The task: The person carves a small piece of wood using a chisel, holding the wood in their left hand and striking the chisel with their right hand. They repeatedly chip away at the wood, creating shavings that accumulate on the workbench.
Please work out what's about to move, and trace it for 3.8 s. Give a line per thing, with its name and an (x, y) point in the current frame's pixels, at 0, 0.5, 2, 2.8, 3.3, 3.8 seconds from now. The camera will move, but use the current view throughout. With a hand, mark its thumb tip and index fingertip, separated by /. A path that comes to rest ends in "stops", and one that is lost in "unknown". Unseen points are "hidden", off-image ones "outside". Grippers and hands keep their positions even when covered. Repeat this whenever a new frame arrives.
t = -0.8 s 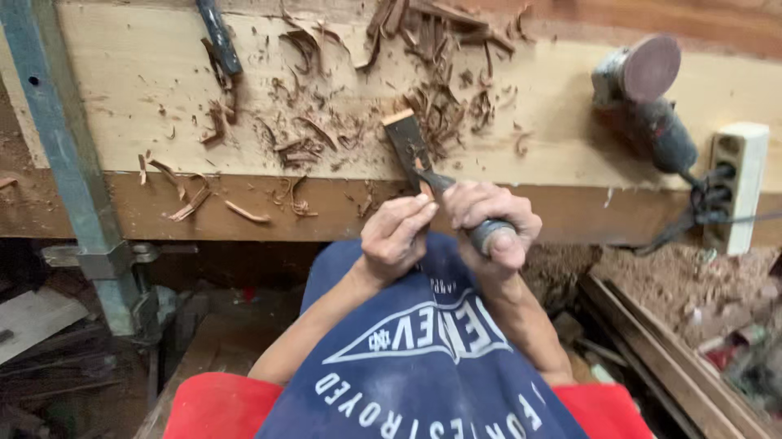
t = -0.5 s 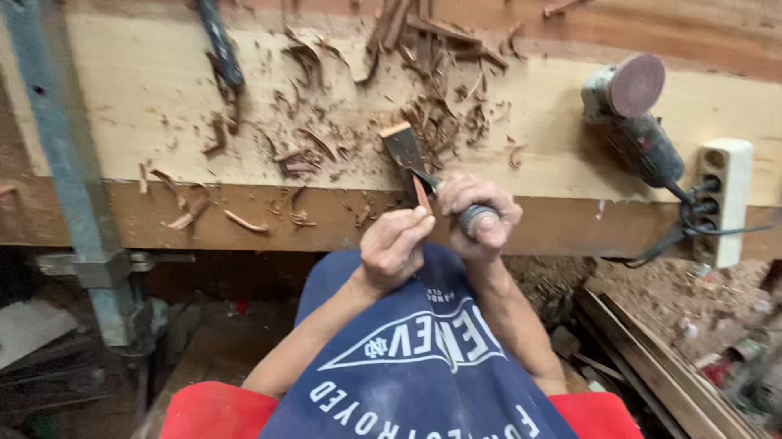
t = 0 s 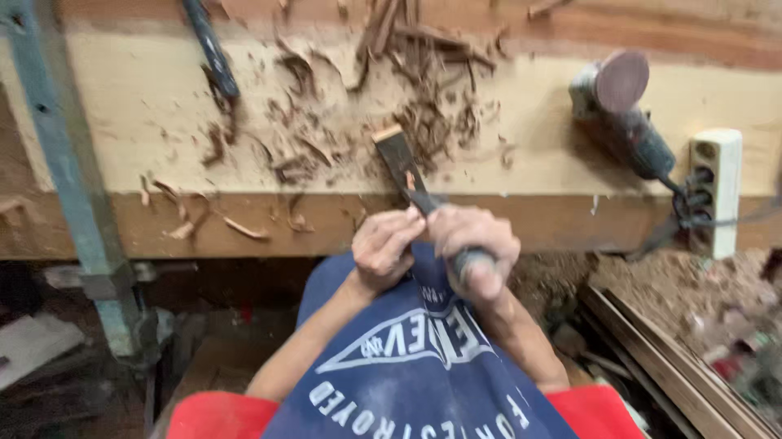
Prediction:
wide-blade chisel: (442, 224) (446, 236) (303, 118) stops
small carved wooden peg: (414, 199) (418, 218) (297, 244) hidden hidden hidden
bunch of wooden sticks: (380, 27) (380, 27) (380, 27) (401, 26) (360, 48) (226, 117)
a few wooden sticks: (434, 40) (434, 40) (456, 74) (494, 91) (441, 57) (451, 43)
left hand: (403, 235)/(419, 220) (415, 229)/(419, 229) (280, 214)/(289, 201) (392, 45)/(380, 29) (375, 31)/(380, 57) (241, 92)/(256, 116)
right hand: (488, 281)/(448, 253) (460, 232)/(442, 221) (426, 74)/(454, 26) (503, 77)/(500, 69) (432, 70)/(438, 67) (434, 41)/(423, 64)

